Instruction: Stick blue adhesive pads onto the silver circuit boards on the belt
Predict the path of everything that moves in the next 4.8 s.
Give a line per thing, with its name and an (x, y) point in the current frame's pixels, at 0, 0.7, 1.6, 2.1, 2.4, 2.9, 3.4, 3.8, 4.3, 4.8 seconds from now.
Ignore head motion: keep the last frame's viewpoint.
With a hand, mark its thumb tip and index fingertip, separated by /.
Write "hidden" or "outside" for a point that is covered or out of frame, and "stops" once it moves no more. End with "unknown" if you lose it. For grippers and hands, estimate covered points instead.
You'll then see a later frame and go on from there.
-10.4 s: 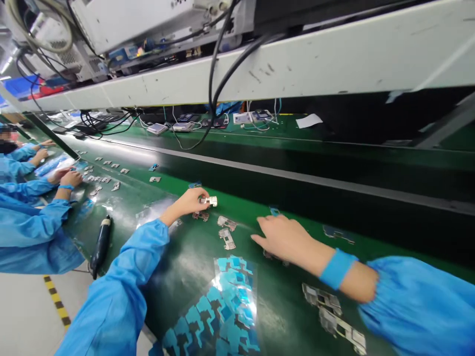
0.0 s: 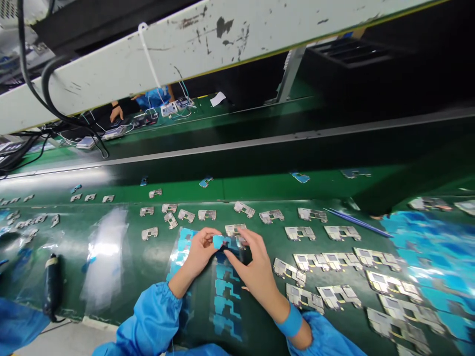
silver circuit board: (155, 193) (155, 193) (161, 195) (174, 201) (217, 246) (220, 252) (222, 250) (225, 250) stops
blue adhesive pad: (226, 243) (229, 242) (235, 239) (243, 245) (221, 249) (218, 252) (220, 250) (223, 250) stops
left hand: (224, 244)/(220, 237) (224, 243)/(222, 241) (166, 196)/(163, 191) (184, 203)/(179, 198) (224, 253)/(220, 236) (229, 263)/(227, 245) stops
right hand: (231, 250)/(236, 232) (243, 244)/(249, 234) (254, 243)/(256, 241) (265, 237)/(265, 236) (243, 242)/(248, 244) (237, 252)/(241, 253) stops

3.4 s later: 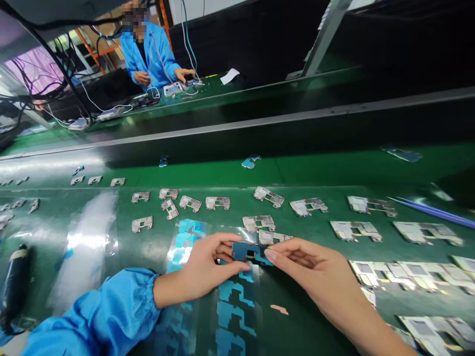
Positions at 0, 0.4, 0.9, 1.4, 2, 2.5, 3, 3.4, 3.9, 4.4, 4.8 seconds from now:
silver circuit board: (258, 223) (258, 223) (258, 223) (258, 223) (258, 223) (258, 223) (258, 223) (258, 223) (257, 217) (261, 249) (265, 253)
silver circuit board: (250, 252) (257, 252) (256, 254) (263, 253) (269, 253) (249, 177) (249, 154) stops
blue adhesive pad: (251, 252) (256, 252) (256, 254) (262, 253) (267, 253) (251, 176) (249, 154) stops
blue adhesive pad: (232, 251) (232, 251) (232, 251) (232, 251) (232, 251) (232, 251) (232, 250) (250, 257) (302, 208) (261, 253) (266, 258)
left hand: (251, 270)/(243, 242) (252, 271)/(243, 241) (251, 271)/(242, 245) (251, 271)/(240, 245) (251, 270)/(238, 245) (238, 185)/(231, 185) (249, 255)/(245, 236) (247, 281)/(248, 247) (254, 226)/(250, 213) (259, 267)/(255, 240) (261, 277)/(254, 243)
right hand: (266, 253)/(267, 256) (266, 251)/(267, 257) (267, 253)/(267, 257) (267, 252)/(267, 255) (268, 250)/(269, 256) (272, 247)/(274, 247) (258, 260)/(241, 252) (293, 261)/(276, 258) (340, 219)/(335, 220) (284, 252)/(284, 256) (281, 255)/(283, 258)

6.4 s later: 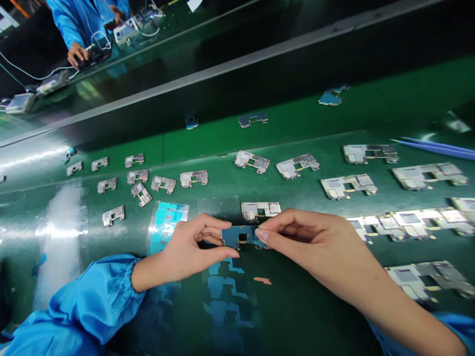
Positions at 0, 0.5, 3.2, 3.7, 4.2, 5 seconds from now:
silver circuit board: (260, 210) (260, 210) hidden hidden (247, 212) (253, 207)
silver circuit board: (243, 236) (244, 235) hidden hidden hidden (269, 116)
blue adhesive pad: (243, 236) (244, 235) hidden hidden hidden (269, 116)
blue adhesive pad: (223, 266) (223, 266) (311, 178) hidden hidden (252, 215)
right hand: (258, 232)/(262, 239) (252, 235)/(253, 219) (374, 183)/(326, 173) unknown

